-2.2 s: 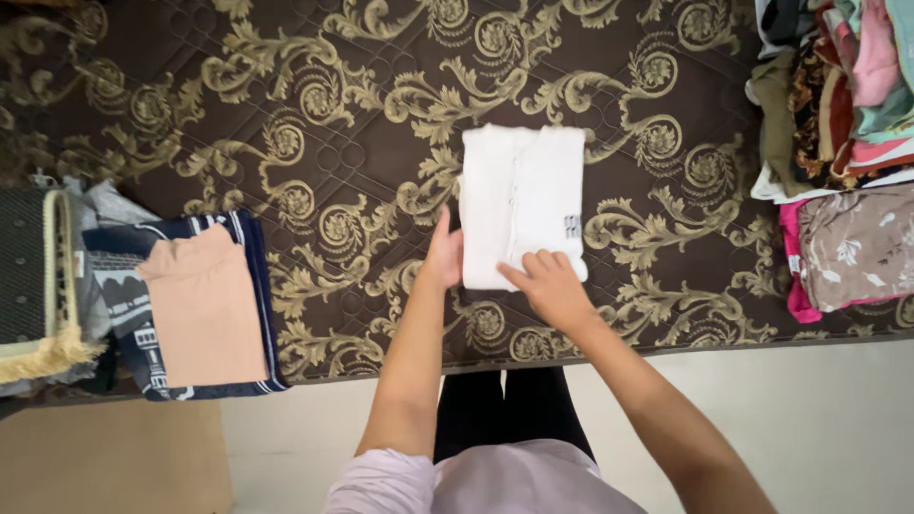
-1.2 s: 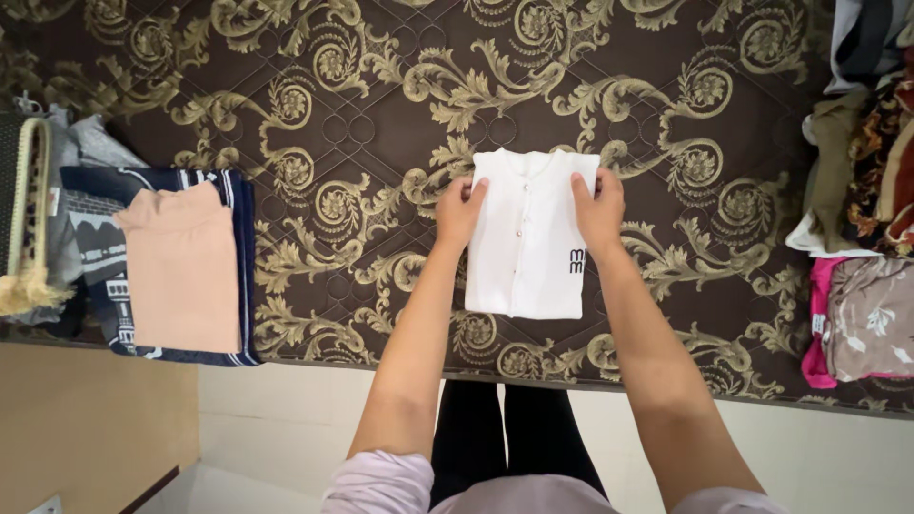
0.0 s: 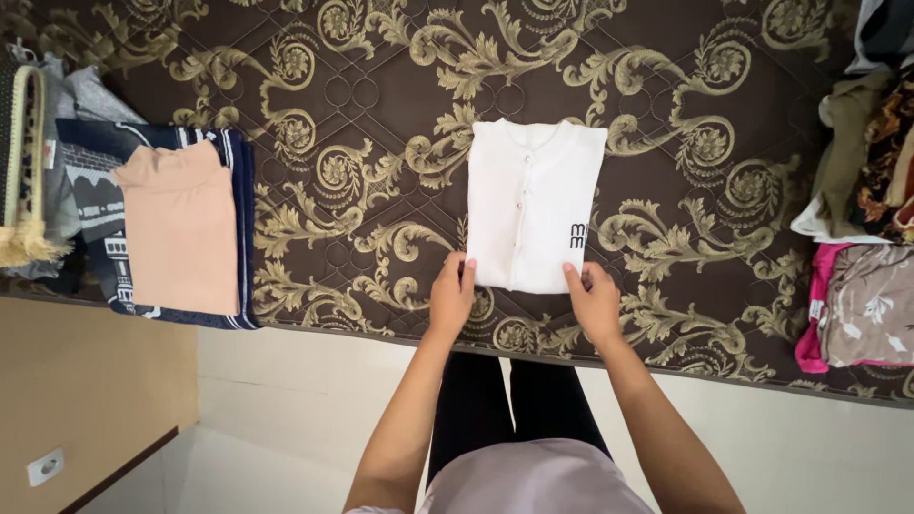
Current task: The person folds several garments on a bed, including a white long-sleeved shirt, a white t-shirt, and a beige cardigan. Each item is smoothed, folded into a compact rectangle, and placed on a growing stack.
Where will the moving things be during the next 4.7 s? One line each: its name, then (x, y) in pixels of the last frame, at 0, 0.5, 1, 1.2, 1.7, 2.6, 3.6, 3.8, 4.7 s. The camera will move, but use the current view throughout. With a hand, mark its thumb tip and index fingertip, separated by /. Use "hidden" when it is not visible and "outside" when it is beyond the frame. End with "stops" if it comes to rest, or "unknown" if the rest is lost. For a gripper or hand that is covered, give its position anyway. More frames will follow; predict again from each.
folded white buttoned cardigan with black logo: (531, 206) (529, 209) (527, 214) (526, 212) (526, 207) (510, 219) (523, 217) (523, 217) (532, 214)
left hand: (472, 262)/(467, 261) (472, 284)/(465, 281) (465, 297)/(454, 292) (464, 273)/(461, 272) (463, 207)/(459, 214) (512, 314)/(499, 311) (500, 292)/(500, 316) (501, 294)/(504, 305) (510, 292)/(506, 304)
right hand: (567, 268)/(574, 276) (567, 292)/(567, 294) (580, 293)/(581, 295) (591, 266)/(591, 271) (578, 209)/(585, 219) (511, 286)/(516, 280) (511, 312)/(515, 316) (520, 314)/(512, 310) (562, 296)/(564, 298)

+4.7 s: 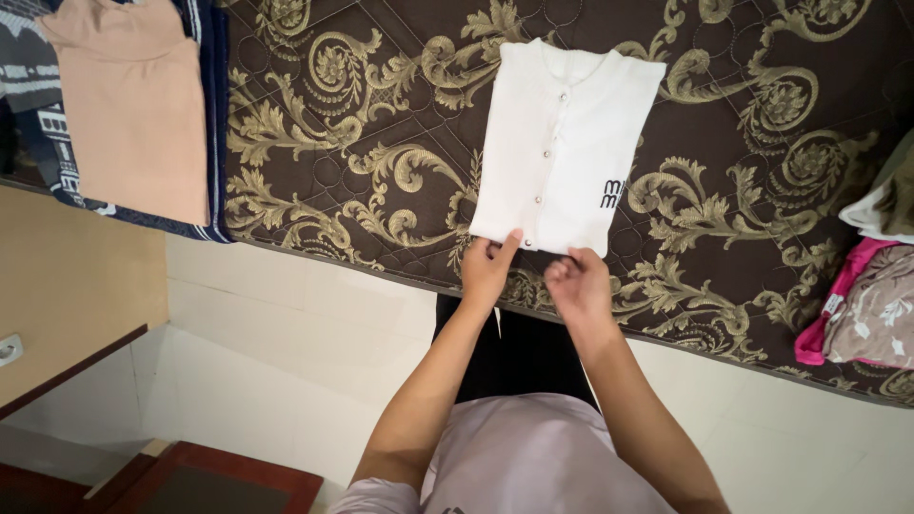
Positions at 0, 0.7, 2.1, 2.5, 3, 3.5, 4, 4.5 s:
folded white buttoned cardigan with black logo: (563, 148) (563, 135) (551, 156) (551, 166) (522, 199) (317, 275) (184, 270) (63, 161)
left hand: (519, 234)/(510, 246) (542, 221)/(542, 212) (481, 173)/(469, 168) (491, 168)/(489, 165) (467, 192)/(473, 165) (242, 264)/(272, 230) (118, 261)/(158, 244) outside
right hand: (572, 248)/(573, 250) (553, 162)/(564, 170) (613, 192)/(604, 207) (594, 179)/(585, 174) (584, 205)/(569, 182) (366, 288)/(363, 266) (198, 285)/(203, 268) (92, 184)/(109, 157)

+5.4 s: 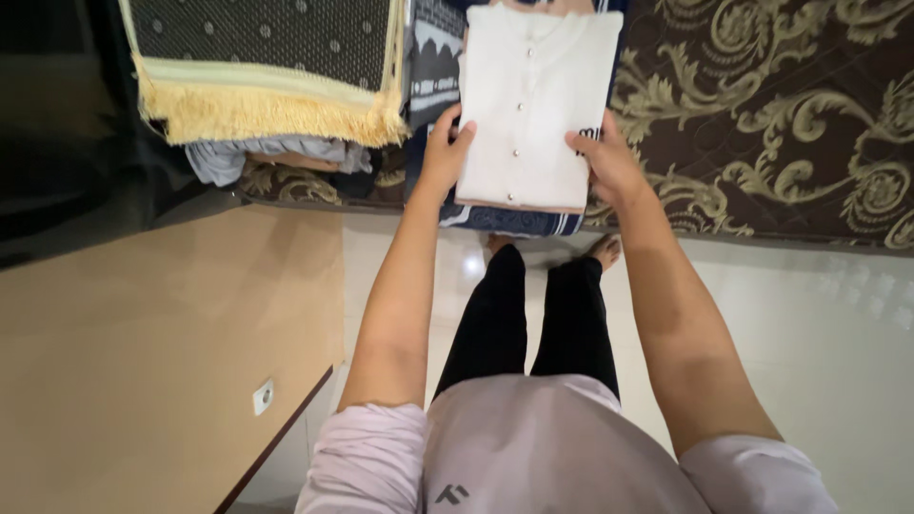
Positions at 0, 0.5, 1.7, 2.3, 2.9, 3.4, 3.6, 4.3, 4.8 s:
folded white buttoned cardigan with black logo: (531, 109) (538, 112) (531, 131) (546, 140) (548, 149) (548, 144) (549, 150) (531, 165) (517, 168)
left hand: (474, 126)/(465, 108) (478, 181)/(470, 182) (467, 173)/(466, 173) (503, 99)/(481, 93) (498, 107)/(488, 104) (485, 161)/(471, 150) (474, 215)/(468, 211) (459, 237)/(458, 245) (444, 241)/(440, 240)
right hand: (568, 139)/(580, 108) (585, 182)/(583, 184) (585, 175)/(587, 176) (595, 119)/(609, 108) (602, 118)/(597, 121) (592, 175)/(594, 173) (587, 214)/(583, 216) (577, 247)/(573, 250) (567, 249)/(568, 252)

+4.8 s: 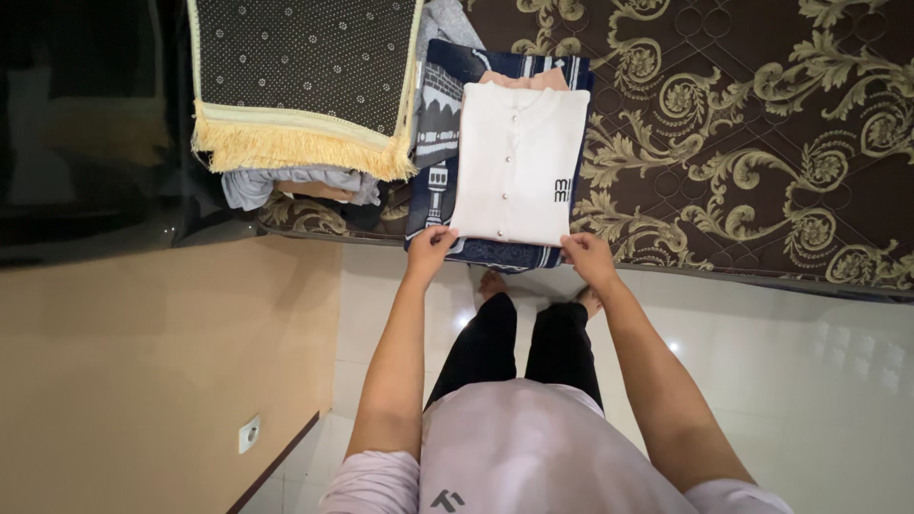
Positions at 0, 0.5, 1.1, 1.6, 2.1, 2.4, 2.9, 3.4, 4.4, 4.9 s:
folded white buttoned cardigan with black logo: (518, 163) (641, 127) stops
left hand: (454, 231)/(450, 232) (456, 248)/(469, 211) (540, 270)/(573, 239) (829, 276)/(905, 243) outside outside outside outside outside outside
right hand: (564, 237)/(564, 242) (567, 239)/(577, 224) (636, 256)/(653, 242) outside outside outside outside outside outside outside

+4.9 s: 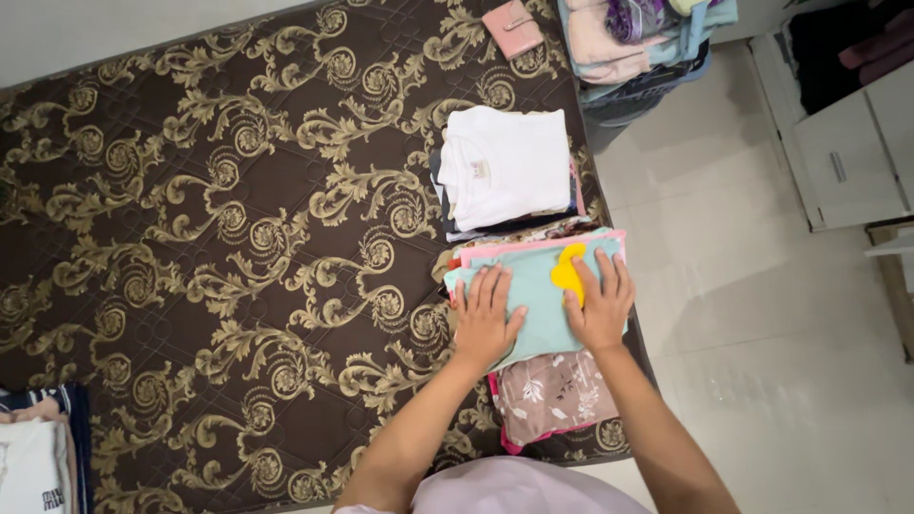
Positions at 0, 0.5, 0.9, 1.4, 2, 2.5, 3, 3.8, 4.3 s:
white long-sleeved shirt: (507, 166) (507, 166) (512, 176) (488, 204) (386, 341) (339, 373) (302, 442) (231, 383) (243, 402)
left hand: (524, 311)/(505, 271) (527, 310)/(513, 271) (467, 301)/(455, 273) (396, 288)/(416, 273) (309, 404)/(305, 361) (186, 486)/(170, 453) outside/(102, 507) outside outside
right hand: (567, 289)/(576, 260) (560, 191)/(580, 169) (544, 183)/(552, 181) (503, 244)/(482, 217) (427, 381)/(432, 341) (295, 429)/(286, 404) outside/(129, 503) (178, 440)/(199, 439) (210, 502)/outside

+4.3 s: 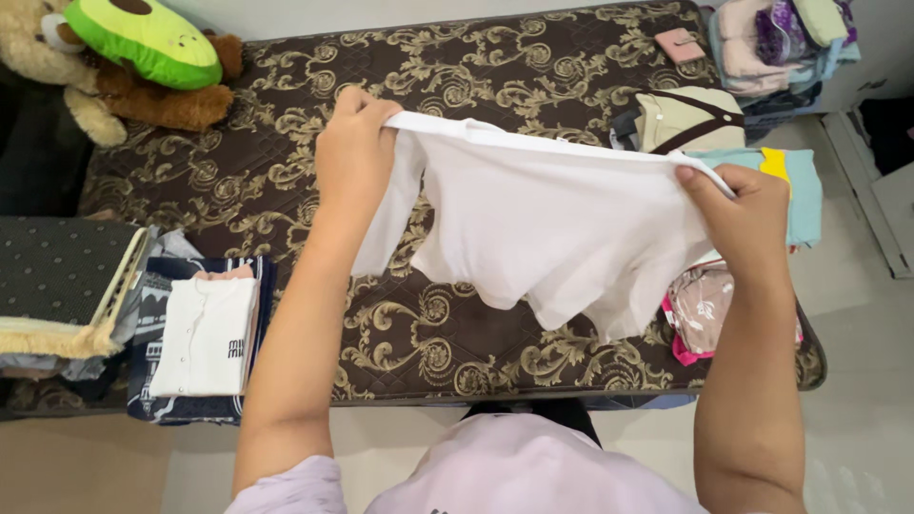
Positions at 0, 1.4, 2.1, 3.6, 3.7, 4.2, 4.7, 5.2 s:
white long-sleeved shirt: (536, 221) (478, 268) (469, 279) (495, 307) (495, 307) (484, 277) stops
left hand: (389, 120)/(398, 108) (398, 208)/(402, 208) (382, 323)/(374, 315) (404, 376)/(400, 380) (403, 375)/(399, 380) (401, 317)/(406, 314) (412, 295)/(408, 294) (425, 360)/(419, 362)
right hand: (683, 171)/(695, 204) (414, 330)/(416, 335) (500, 356)/(501, 351) (589, 394)/(601, 394) (588, 390)/(598, 394) (585, 320)/(591, 325) (575, 301)/(582, 302) (461, 387)/(461, 384)

